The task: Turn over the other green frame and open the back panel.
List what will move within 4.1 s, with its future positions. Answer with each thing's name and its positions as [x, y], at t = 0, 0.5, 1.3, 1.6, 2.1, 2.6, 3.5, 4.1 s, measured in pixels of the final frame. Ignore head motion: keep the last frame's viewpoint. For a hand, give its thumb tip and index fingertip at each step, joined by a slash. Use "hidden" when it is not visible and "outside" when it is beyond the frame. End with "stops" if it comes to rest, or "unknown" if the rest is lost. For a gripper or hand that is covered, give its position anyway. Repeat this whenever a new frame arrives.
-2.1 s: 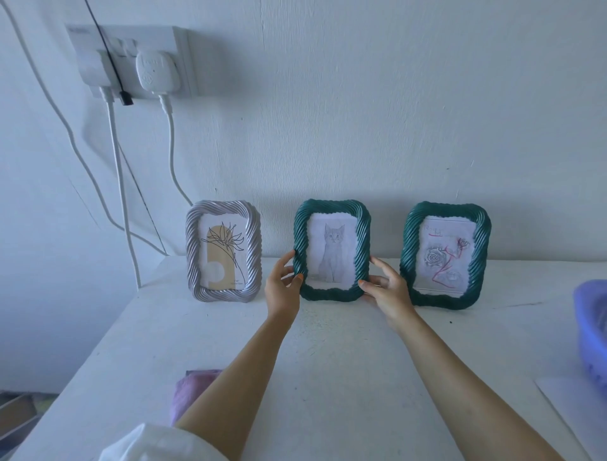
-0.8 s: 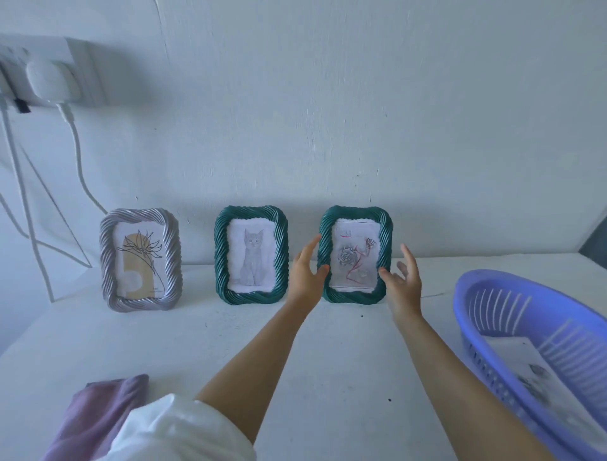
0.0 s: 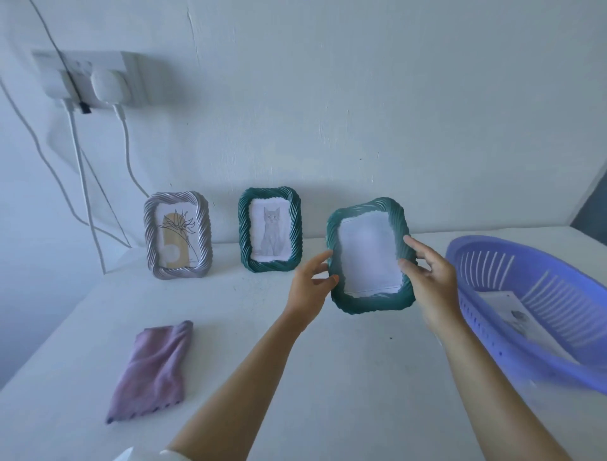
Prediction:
green rope-patterned picture frame: [370, 256] [361, 332] [322, 356] stops
brown cardboard back panel: hidden [423, 330] [321, 356] stops
left hand: [334, 276]/[334, 251] [326, 278]/[332, 266] [274, 350]/[289, 345] [276, 321]/[278, 312] [288, 311]/[291, 310] [289, 303]/[288, 307] [289, 337]/[291, 337] [296, 407]/[298, 388]
right hand: [403, 261]/[404, 234] [342, 306]/[334, 281] [328, 381]/[322, 360] [345, 327]/[338, 317] [337, 310]/[335, 309] [335, 306]/[335, 305] [356, 348]/[355, 345] [363, 400]/[359, 392]

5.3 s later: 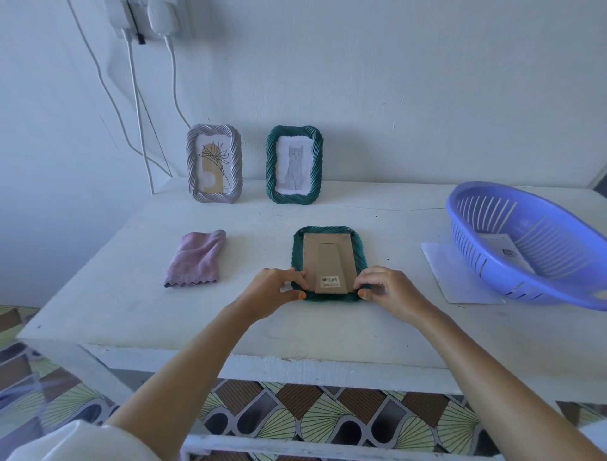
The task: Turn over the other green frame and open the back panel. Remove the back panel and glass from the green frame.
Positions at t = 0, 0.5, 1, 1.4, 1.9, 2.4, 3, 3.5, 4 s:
brown cardboard back panel: [329, 262] [329, 263] [329, 262] [329, 263] [330, 263] [330, 263] [330, 262] [329, 259] [324, 247]
left hand: [303, 294]/[306, 288] [303, 294]/[307, 292] [304, 293]/[306, 293] [301, 274]/[306, 267] [301, 256]/[302, 253] [300, 256]/[302, 252] [302, 255]/[304, 252] [307, 252]/[303, 245] [297, 243]/[298, 235]
right hand: [360, 294]/[354, 291] [361, 294]/[352, 293] [361, 295]/[351, 297] [359, 284]/[351, 277] [350, 258]/[351, 254] [351, 260]/[353, 262] [355, 260]/[362, 262] [355, 257]/[350, 249] [349, 244]/[346, 236]

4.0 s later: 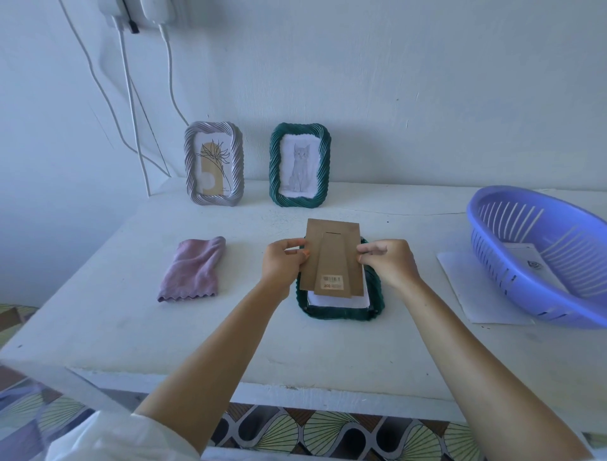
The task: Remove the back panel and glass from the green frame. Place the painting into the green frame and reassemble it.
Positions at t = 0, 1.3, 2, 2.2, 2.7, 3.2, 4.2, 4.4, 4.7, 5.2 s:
brown cardboard back panel: [332, 258] [262, 265] stops
paper print with rose drawing: [339, 297] [338, 274] [339, 271] [339, 266] [362, 240] [459, 274] [481, 289] [479, 292] stops
purple plastic basket: [545, 256] [545, 256] [545, 256] [545, 256] [545, 256] [570, 259] [585, 256] [582, 259] [585, 260] [570, 261]
left hand: [303, 253]/[304, 244] [285, 255]/[294, 261] [313, 264]/[311, 260] [317, 260]/[314, 258] [334, 238]/[331, 222] [426, 269]/[423, 251] [459, 279]/[446, 266] [459, 278]/[447, 266] [489, 225]/[465, 209] [507, 241]/[485, 221]
right hand: [360, 256]/[357, 245] [358, 268]/[360, 258] [357, 270]/[359, 260] [358, 269]/[360, 260] [424, 227]/[422, 217] [510, 257]/[495, 220] [511, 250]/[497, 216] [504, 259]/[492, 226] [502, 252]/[499, 230] [554, 287]/[562, 288]

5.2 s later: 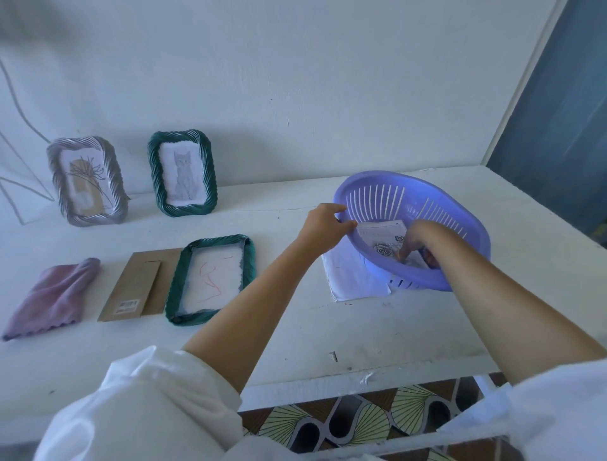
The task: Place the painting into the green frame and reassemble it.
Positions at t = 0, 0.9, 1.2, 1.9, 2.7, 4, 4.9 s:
paper print with dark illustration: [391, 243] [382, 194] [285, 221] [220, 274] stops
left hand: [356, 221]/[344, 206] [329, 185]/[331, 188] [265, 199]/[271, 205] [189, 261]/[189, 257] [186, 270]/[176, 265] [196, 267]/[192, 260] [148, 280]/[125, 267]
right hand: [404, 256]/[411, 256] [393, 179]/[407, 180] [260, 213]/[276, 222] [241, 259]/[243, 257] [249, 260]/[249, 261] [239, 271]/[237, 261] [239, 271]/[237, 263]

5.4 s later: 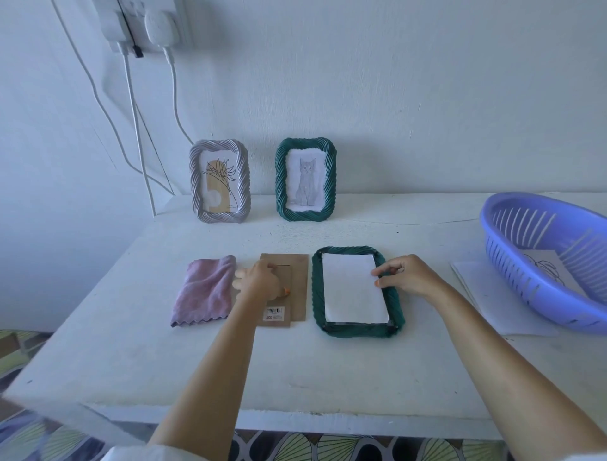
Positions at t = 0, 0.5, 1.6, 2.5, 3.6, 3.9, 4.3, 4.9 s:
brown cardboard back panel: [281, 289] [280, 283] [355, 285] [354, 287] stops
paper print with dark illustration: [354, 288] [354, 289] [339, 320] hidden hidden hidden hidden hidden
left hand: [287, 287]/[273, 264] [286, 286]/[275, 257] [362, 278]/[340, 257] [360, 280]/[346, 271] [362, 284]/[341, 268] [362, 286]/[348, 270] [336, 277]/[322, 251] [328, 276]/[321, 261]
right hand: [373, 285]/[370, 276] [373, 286]/[371, 276] [377, 271]/[372, 266] [380, 277]/[376, 276] [380, 272]/[379, 277] [378, 272]/[377, 273] [378, 274]/[376, 273] [378, 278]/[378, 274]

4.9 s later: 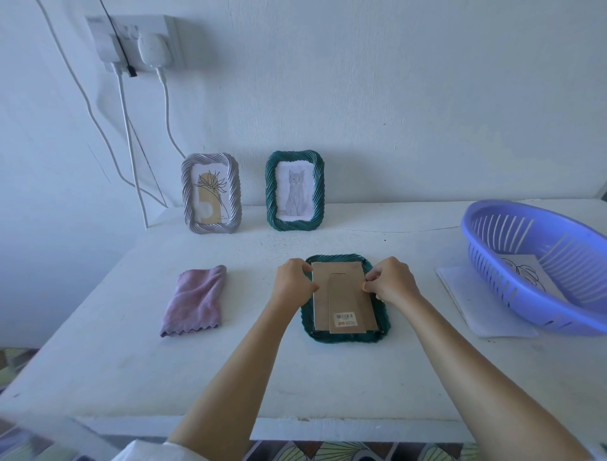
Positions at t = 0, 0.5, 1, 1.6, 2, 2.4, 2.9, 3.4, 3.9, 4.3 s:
left hand: [317, 283]/[310, 269] [324, 331]/[309, 321] [319, 328]/[315, 323] [308, 314]/[309, 312] [304, 305]/[314, 302] [312, 311]/[314, 299] [321, 333]/[319, 322] [322, 331]/[318, 320] [320, 326]/[315, 320] [318, 321]/[315, 317]
right hand: [365, 284]/[365, 280] [372, 331]/[364, 303] [371, 331]/[365, 302] [369, 325]/[365, 300] [369, 323]/[372, 304] [369, 327]/[370, 303] [371, 329]/[367, 313] [370, 330]/[367, 316] [371, 328]/[367, 317] [371, 325]/[367, 318]

